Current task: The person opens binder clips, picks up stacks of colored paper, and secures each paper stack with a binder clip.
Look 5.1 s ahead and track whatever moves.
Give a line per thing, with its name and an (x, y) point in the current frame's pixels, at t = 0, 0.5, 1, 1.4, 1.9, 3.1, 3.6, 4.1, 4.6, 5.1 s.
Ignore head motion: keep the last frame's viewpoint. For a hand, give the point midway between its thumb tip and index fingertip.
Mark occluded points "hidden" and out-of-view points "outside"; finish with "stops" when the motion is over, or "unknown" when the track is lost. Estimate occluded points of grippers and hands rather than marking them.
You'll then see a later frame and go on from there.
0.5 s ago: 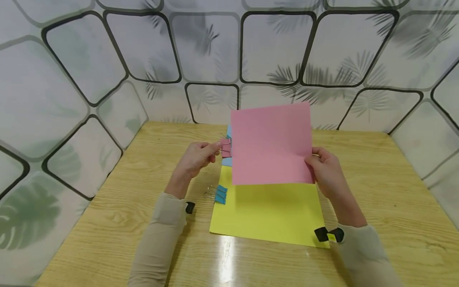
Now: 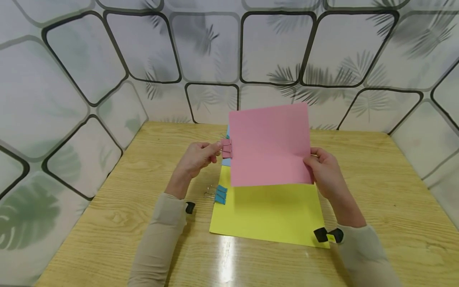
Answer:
pink paper stack: (270, 146) (270, 146) (267, 148) (265, 150) (264, 150) (268, 159) (275, 161) (271, 159) (275, 164) (292, 162)
pink binder clip: (227, 148) (227, 149) (229, 149) (229, 150) (228, 149) (231, 147) (237, 150) (235, 144) (238, 151) (254, 150)
left hand: (219, 151) (220, 151) (221, 152) (222, 152) (222, 151) (225, 148) (230, 151) (226, 140) (230, 149) (245, 150)
right hand: (302, 153) (301, 153) (299, 154) (297, 156) (297, 157) (302, 157) (309, 155) (305, 156) (309, 163) (325, 161)

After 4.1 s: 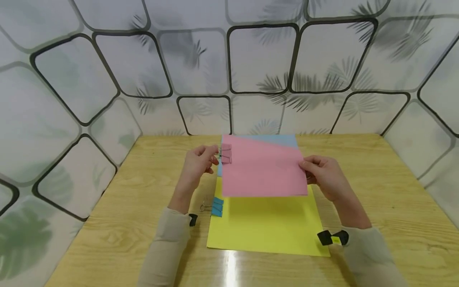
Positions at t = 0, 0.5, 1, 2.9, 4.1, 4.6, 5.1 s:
pink paper stack: (263, 167) (268, 171) (284, 169) (358, 177) (368, 183) (366, 182) (359, 183)
pink binder clip: (227, 154) (231, 161) (246, 159) (320, 167) (332, 172) (330, 174) (325, 175)
left hand: (217, 150) (223, 159) (237, 159) (312, 169) (320, 173) stops
right hand: (296, 162) (302, 169) (317, 166) (388, 177) (399, 182) (399, 183) (392, 183)

